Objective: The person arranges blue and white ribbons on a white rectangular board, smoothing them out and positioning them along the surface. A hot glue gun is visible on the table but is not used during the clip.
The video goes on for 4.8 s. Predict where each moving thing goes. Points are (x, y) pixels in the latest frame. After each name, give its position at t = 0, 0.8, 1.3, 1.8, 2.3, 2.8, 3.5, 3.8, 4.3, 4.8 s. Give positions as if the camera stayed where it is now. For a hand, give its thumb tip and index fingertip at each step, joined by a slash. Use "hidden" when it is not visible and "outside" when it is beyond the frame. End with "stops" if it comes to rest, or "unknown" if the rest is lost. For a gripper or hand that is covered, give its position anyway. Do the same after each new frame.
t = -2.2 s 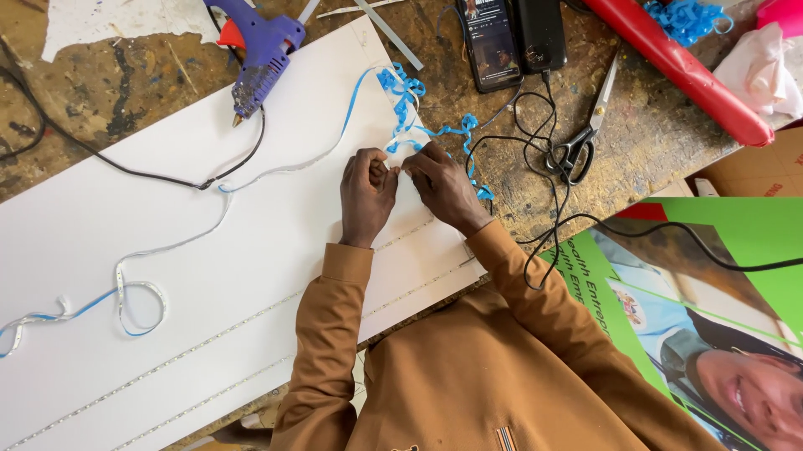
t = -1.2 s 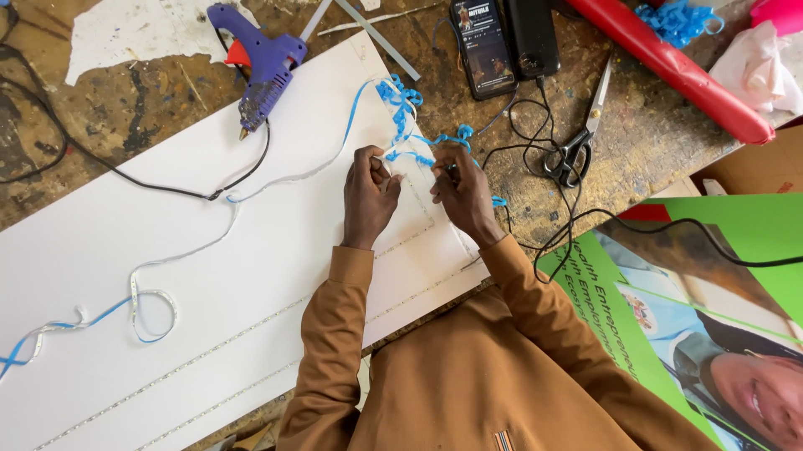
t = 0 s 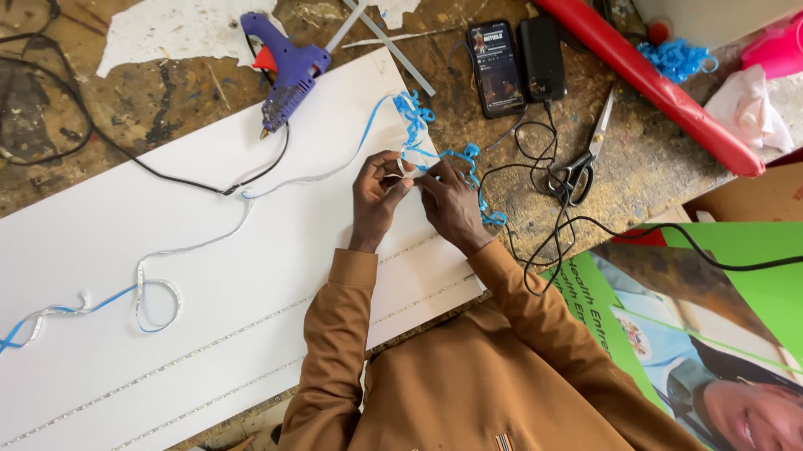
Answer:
curly blue ribbon: (413, 123) (395, 150) (312, 161) (304, 167) (264, 100) (207, 192) (199, 213) (118, 261) (104, 275) (104, 275)
thin white strip: (248, 203) (239, 225) (256, 218) (269, 208) (342, 207) (294, 216) (271, 249) (213, 249) (260, 226) (273, 244)
left hand: (413, 179)/(400, 153) (263, 143)/(246, 123) (107, 188)/(44, 164) (379, 172)/(385, 140) (255, 133)/(244, 121) (265, 204)/(269, 189) (217, 263)/(225, 258) outside (215, 264)/(211, 239) (355, 236)/(356, 214)
right hand: (425, 185)/(417, 185) (424, 190)/(416, 189) (425, 186)/(413, 184) (421, 189)/(414, 188) (424, 198)/(414, 191) (353, 220)/(340, 200) (344, 234)/(341, 233) (341, 235)/(335, 232) (346, 241)/(331, 217) (368, 241)/(351, 218)

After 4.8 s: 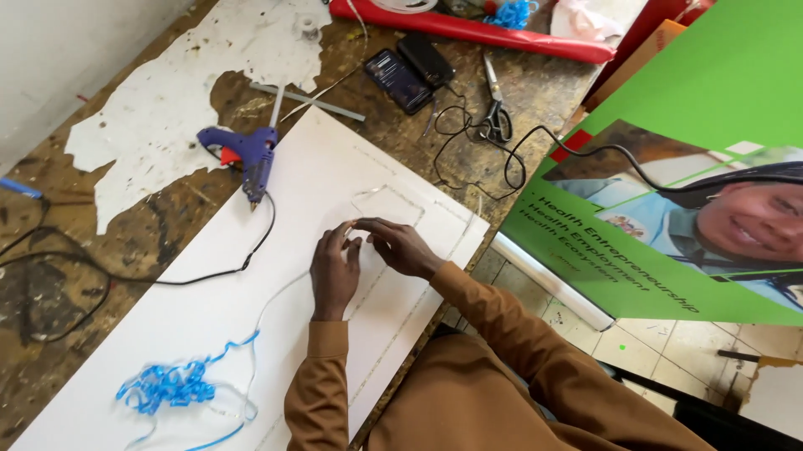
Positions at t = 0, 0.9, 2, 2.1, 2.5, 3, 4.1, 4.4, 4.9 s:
thin white strip: (301, 278) (337, 259) (327, 278) (329, 276) (322, 275) (312, 286) (294, 299) (298, 286) (298, 267)
left hand: (361, 240)/(353, 223) (335, 260)/(335, 263) (323, 288)/(327, 292) (320, 289)/(324, 291) (318, 291)/(315, 283) (306, 303)/(303, 308) (275, 323)/(277, 327) (266, 322)/(271, 329) (249, 305)/(256, 324)
right hand: (374, 237)/(351, 223) (398, 224)/(395, 204) (358, 255)/(343, 244) (359, 254)/(344, 245) (359, 255)/(342, 244) (360, 254)/(344, 245) (350, 261)/(342, 256) (382, 211)/(373, 198) (385, 185)/(379, 184)

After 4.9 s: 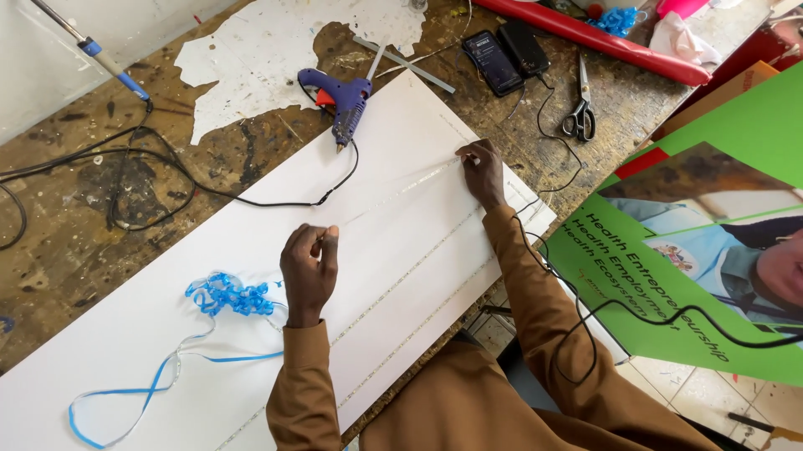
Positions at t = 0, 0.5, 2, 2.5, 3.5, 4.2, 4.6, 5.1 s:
curly blue ribbon: (230, 296) (230, 296) (230, 296) (230, 296) (143, 347) (81, 398) outside outside
thin white strip: (370, 210) (373, 232) (335, 262) (326, 274) (227, 346) (180, 381) (170, 388) (93, 417)
left hand: (332, 228)/(332, 249) (336, 262)/(335, 268) (304, 291)/(305, 309) (290, 307)/(296, 298) outside (131, 431)/(141, 423) outside outside
right hand: (460, 156)/(456, 153) (463, 156)/(458, 154) (393, 225)/(384, 207) (359, 275)/(347, 252) (217, 359)/(215, 353) (170, 422)/(188, 365) (193, 416)/(184, 388) (117, 449)/(109, 413)

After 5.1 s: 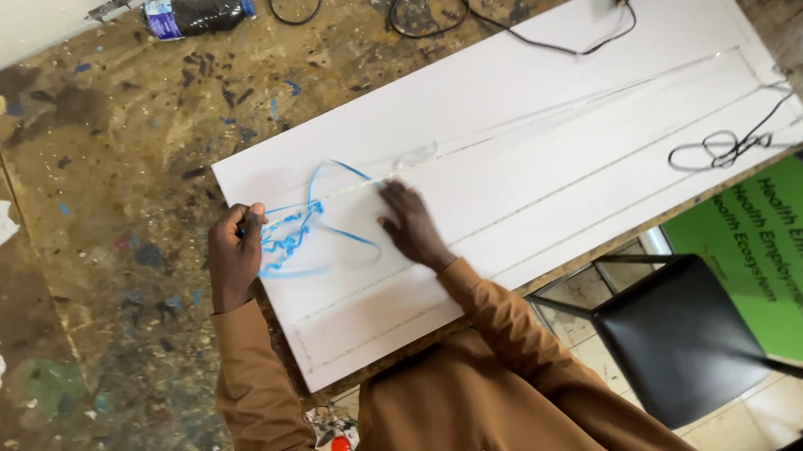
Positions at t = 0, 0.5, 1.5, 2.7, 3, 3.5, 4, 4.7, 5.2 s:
curly blue ribbon: (286, 238) (181, 282) (58, 337) stops
thin white strip: (383, 179) (320, 205) (350, 243) (346, 241) (351, 242) (345, 249) (338, 251) (340, 250) (352, 235)
left hand: (254, 207)/(265, 230) (149, 243)/(160, 262) (297, 266)/(305, 269) (275, 262)/(289, 278) (273, 271)/(280, 272) (282, 282)/(284, 277) (281, 281)/(283, 280) (276, 281)/(277, 282) (264, 272)/(267, 254)
right hand: (379, 220)/(379, 187) (343, 223)/(348, 192) (312, 253)/(319, 251) (318, 251)/(318, 249) (320, 251)/(316, 245) (298, 271)/(305, 262) (294, 266)/(301, 267) (295, 263)/(302, 263) (361, 259)/(357, 249)

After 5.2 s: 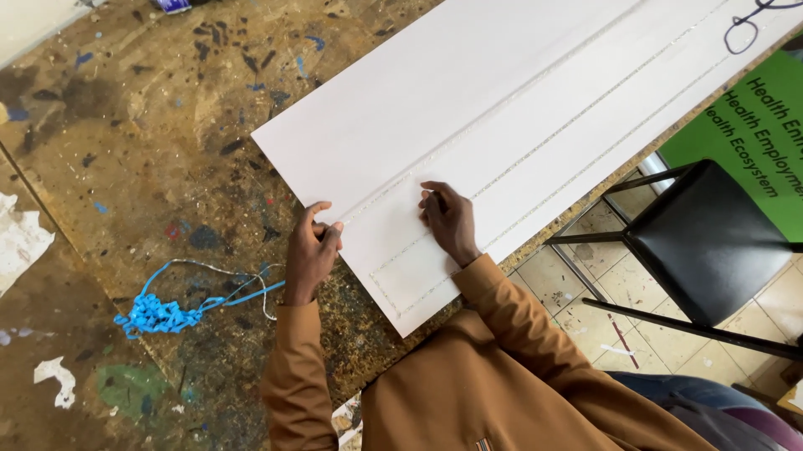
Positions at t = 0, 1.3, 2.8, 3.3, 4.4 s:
thin white strip: (414, 173) (415, 171) (422, 164) (433, 158) (421, 167)
left hand: (335, 225)/(329, 209) (335, 224)/(333, 228) stops
right hand: (427, 195)/(421, 186) (427, 195)/(420, 193) (368, 229)/(359, 213) (365, 227)/(370, 185) (345, 228)/(346, 226)

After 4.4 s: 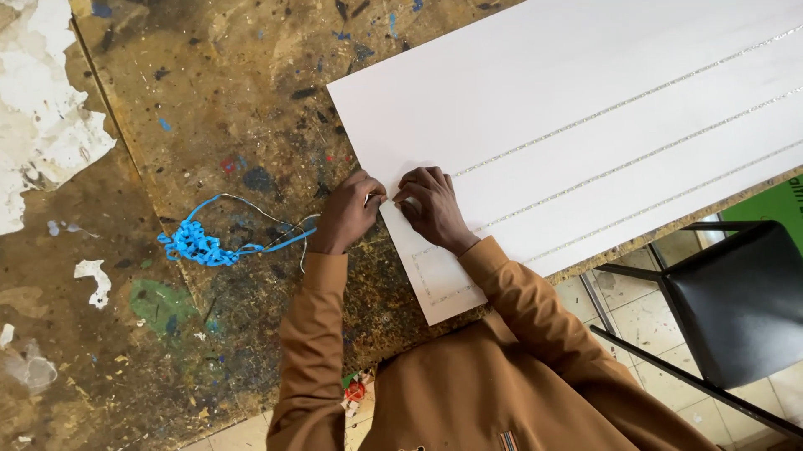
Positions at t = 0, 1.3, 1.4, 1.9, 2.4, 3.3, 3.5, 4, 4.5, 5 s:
curly blue ribbon: (197, 246) (198, 242) (197, 242) (220, 232) (272, 195) (380, 219) (535, 124) (583, 150) (586, 132) (575, 132)
thin white strip: (489, 160) (491, 160) (490, 160) (487, 163) (478, 168) (479, 171) (474, 168) (463, 178) (450, 184) (462, 181)
left hand: (381, 194)/(383, 196) (382, 190)/(384, 156) (384, 192)/(381, 156) (307, 112)/(309, 108) (190, 29)/(193, 16) (365, 251)/(367, 213) (299, 221)/(306, 208) (411, 211)/(404, 192) (397, 195)/(386, 181) (379, 185)/(386, 189)
right hand: (396, 204)/(398, 202) (404, 200)/(392, 198) (405, 202)/(393, 201) (405, 201)/(395, 202) (405, 200)/(396, 202) (386, 234)/(369, 210) (538, 138)/(544, 112) (566, 172)/(580, 149) (587, 168)/(599, 146) (606, 160)/(602, 155)

